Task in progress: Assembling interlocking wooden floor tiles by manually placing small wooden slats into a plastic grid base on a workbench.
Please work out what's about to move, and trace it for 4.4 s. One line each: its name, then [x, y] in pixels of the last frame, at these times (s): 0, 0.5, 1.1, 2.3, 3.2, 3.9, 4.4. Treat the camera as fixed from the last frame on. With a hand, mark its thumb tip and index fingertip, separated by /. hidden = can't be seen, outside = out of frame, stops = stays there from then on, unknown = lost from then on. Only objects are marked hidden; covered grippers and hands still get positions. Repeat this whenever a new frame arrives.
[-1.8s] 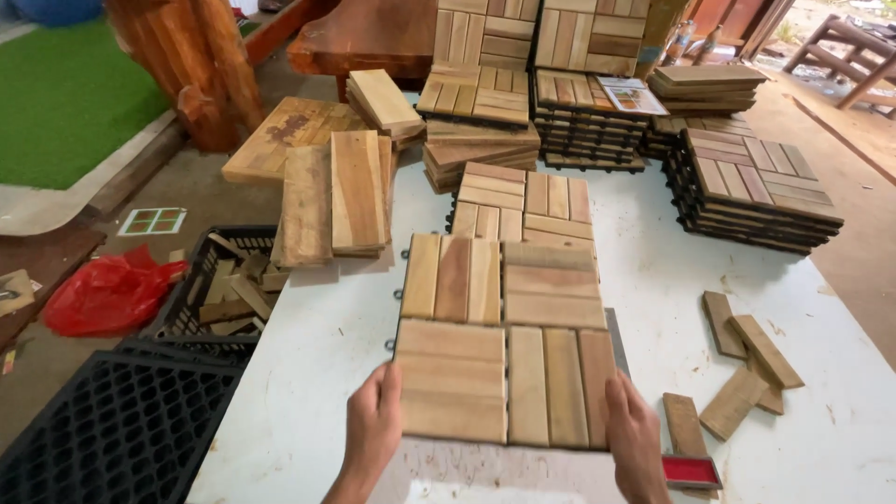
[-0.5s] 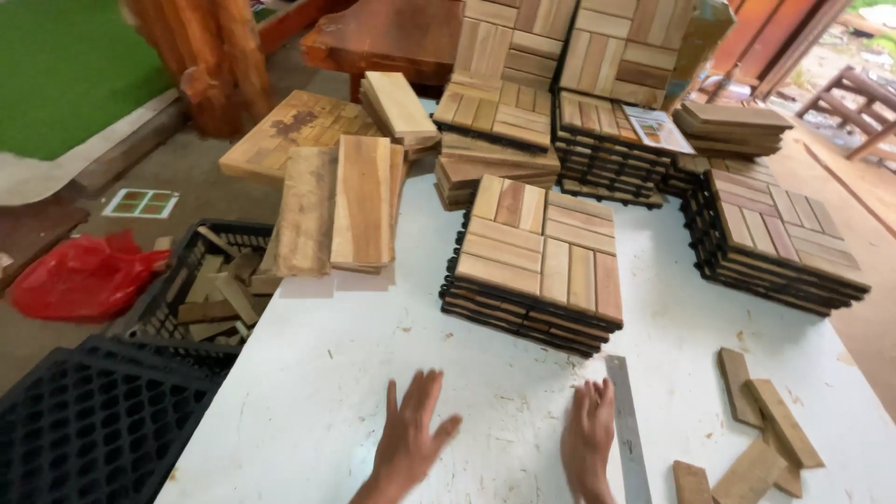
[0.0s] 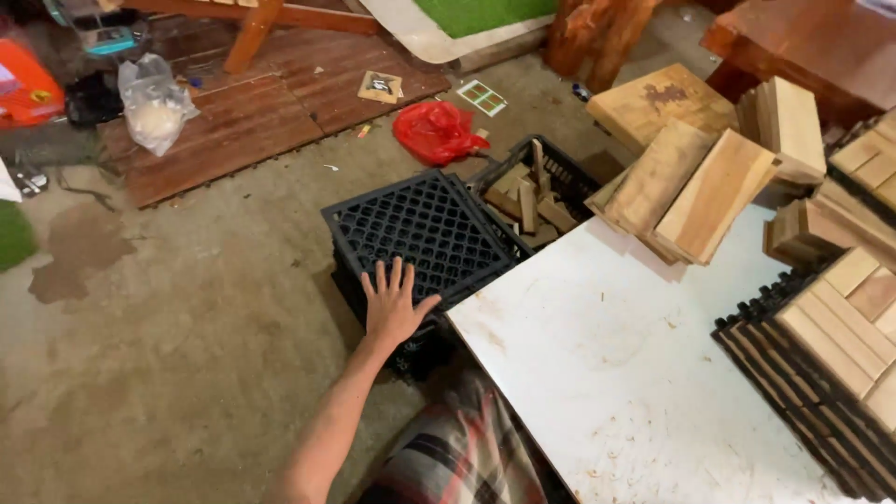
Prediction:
black plastic grid base: [417, 241] [425, 234] [602, 467] [637, 464] [626, 468] [600, 451] [576, 408]
left hand: [438, 298]/[410, 267] [442, 310]/[436, 273] [541, 475]/[539, 417] [533, 456]/[534, 458] [537, 441]/[528, 421] [536, 436]/[539, 417] [536, 433]/[531, 405]

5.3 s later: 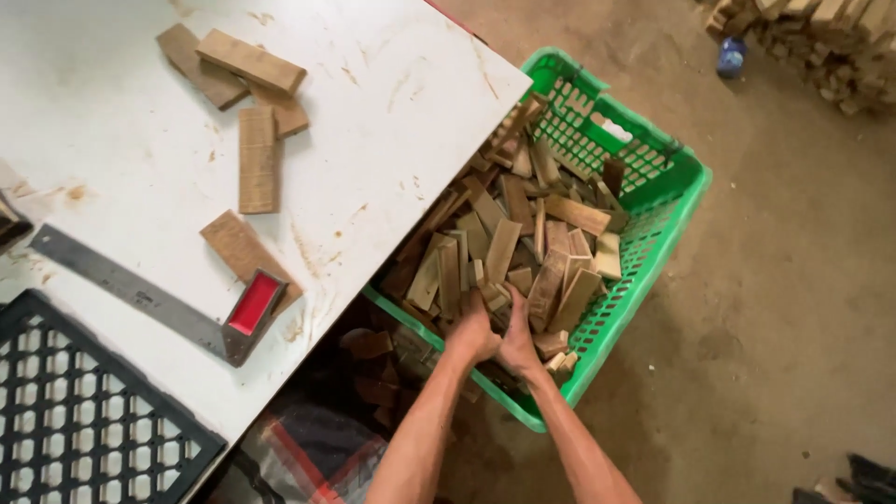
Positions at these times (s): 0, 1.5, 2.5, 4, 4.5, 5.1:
bunch of wooden slats: [493, 301] [517, 297] [285, 210] stops
bunch of wooden slats: hidden hidden [454, 261] [475, 285] [498, 302] [511, 302]
left hand: [497, 338]/[476, 294] [507, 315]/[503, 275] [434, 300]/[420, 264] [460, 283]/[447, 262] [464, 293]/[474, 294] [475, 312]/[469, 302]
right hand: [475, 330]/[508, 278] [533, 278]/[523, 275] [437, 296]/[480, 252] [446, 306]/[471, 279] [496, 308]/[483, 295] [522, 313]/[515, 294]

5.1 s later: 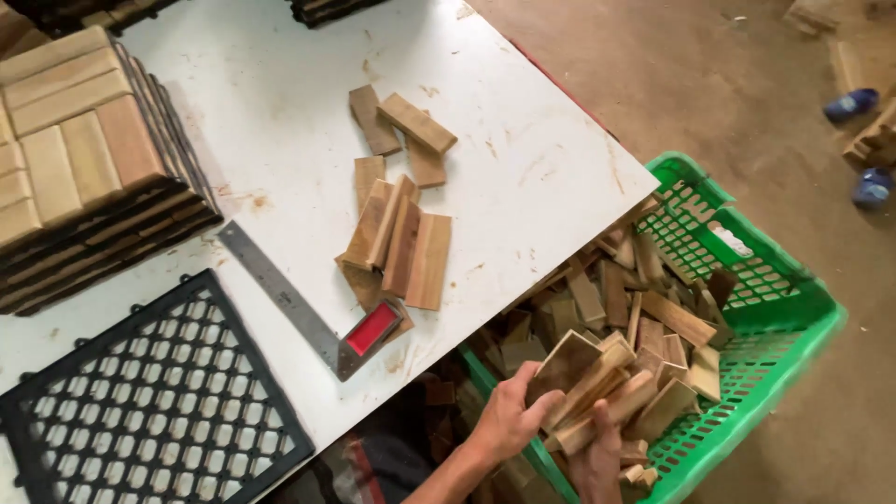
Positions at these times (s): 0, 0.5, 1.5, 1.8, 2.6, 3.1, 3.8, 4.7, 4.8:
bunch of wooden slats: [588, 388] [408, 227] [408, 239] stops
bunch of wooden slats: hidden hidden hidden hidden [583, 368] [573, 360] [560, 341] [565, 364] [565, 358]
left hand: [560, 391]/[553, 378] [411, 261]/[384, 234] [557, 382]/[522, 368] [572, 378]/[529, 371] [559, 385]/[546, 374] [560, 386]/[536, 370] [536, 347]/[525, 328] [550, 361]/[538, 347] [555, 360]/[542, 340]
right hand: [600, 404]/[593, 381] [428, 254]/[454, 213] [645, 369]/[692, 368] [605, 380]/[660, 376] [573, 377]/[621, 351] [560, 388]/[589, 363] [540, 351]/[571, 342] [532, 376]/[561, 354] [537, 371]/[565, 351]

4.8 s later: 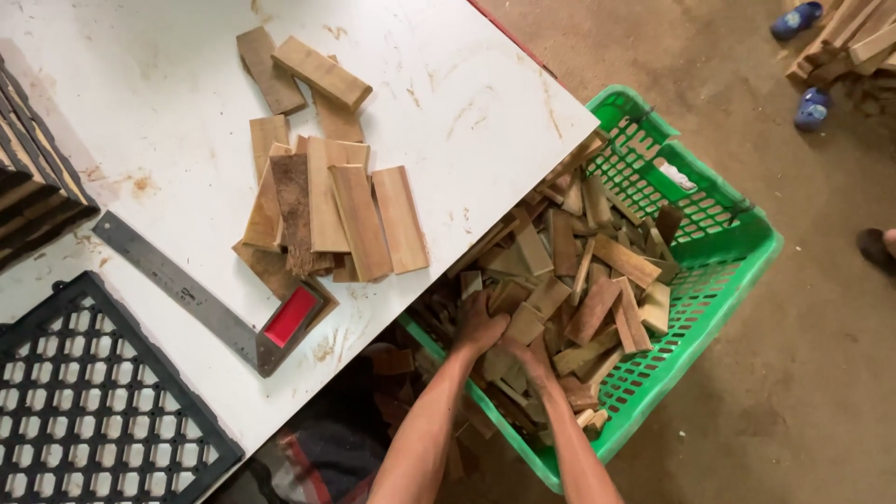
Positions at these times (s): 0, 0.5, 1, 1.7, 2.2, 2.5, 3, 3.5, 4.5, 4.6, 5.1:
bunch of wooden slats: [521, 314] [561, 327] [365, 187] [312, 179] hidden hidden hidden hidden hidden hidden hidden
dark reddish-brown wooden slat: hidden hidden [328, 162] [298, 190] [232, 250] [147, 398] [107, 439] [82, 492] outside outside outside
light brown wooden slat: hidden hidden hidden hidden hidden [361, 216] [361, 216] [361, 216] [361, 216] [361, 216] [364, 193]
left hand: [509, 318]/[496, 298] [534, 324]/[529, 301] [353, 200]/[301, 154] [288, 373]/[249, 316] outside outside outside outside outside outside outside
right hand: [492, 330]/[522, 305] [544, 351]/[538, 336] [338, 204]/[416, 130] [296, 247]/[329, 201] [249, 227]/[254, 171] [181, 373]/[170, 336] [109, 463]/[76, 447] outside/[86, 461] outside outside [321, 234]/[389, 165]

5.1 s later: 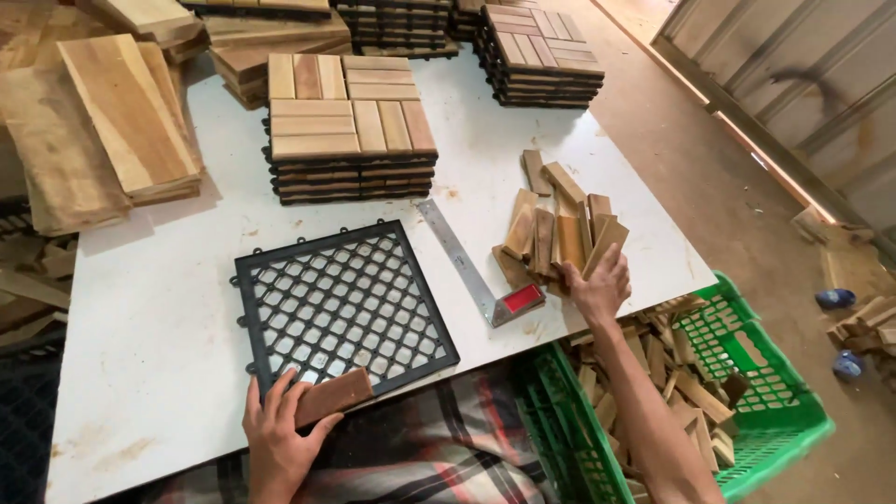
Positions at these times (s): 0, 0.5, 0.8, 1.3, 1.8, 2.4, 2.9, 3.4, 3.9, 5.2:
dark reddish-brown wooden slat: [330, 396] [310, 411] [301, 417] stops
light brown wooden slat: [605, 249] [433, 370] [419, 397] [396, 406] [346, 367] [313, 376] [312, 375] [294, 378] stops
pale tan wooden slat: [615, 255] [615, 255] [615, 255] [615, 255] [615, 255] [615, 255] [615, 255] [610, 234] [514, 288] [391, 398]
left hand: [338, 416]/[308, 385] [403, 416]/[354, 363] [368, 389]/[388, 381] [369, 406]/[366, 390] [305, 382]/[293, 362] [280, 414]/[266, 397] [363, 412]/[322, 370] [336, 405]/[296, 376] [344, 403]/[317, 385] [352, 390]/[332, 363]
right hand: [566, 261]/[617, 243] [455, 351]/[444, 364] [458, 353]/[445, 364] [441, 385]/[434, 368] [391, 347]/[392, 328] [359, 371]/[356, 343] [371, 364]/[365, 352] [568, 258]/[612, 243] [540, 296]/[520, 305] [390, 439]/[378, 384]

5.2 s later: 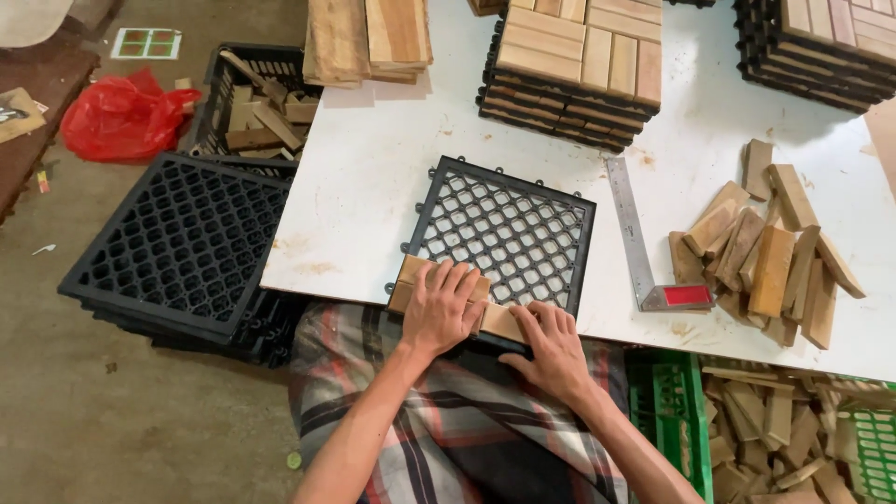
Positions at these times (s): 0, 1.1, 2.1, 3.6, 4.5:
pale tan wooden slat: [515, 326] [528, 312] stops
orange wooden slat: [770, 272] [778, 259] [525, 286] stops
left hand: [488, 302]/[478, 271] [495, 324]/[472, 261] [503, 321]/[479, 262] [500, 290]/[498, 258] [496, 282]/[494, 267]
right hand: [501, 360]/[512, 307] [756, 264]/[827, 254] [530, 304]/[532, 269] [545, 302]/[566, 269] [546, 295]/[557, 284]

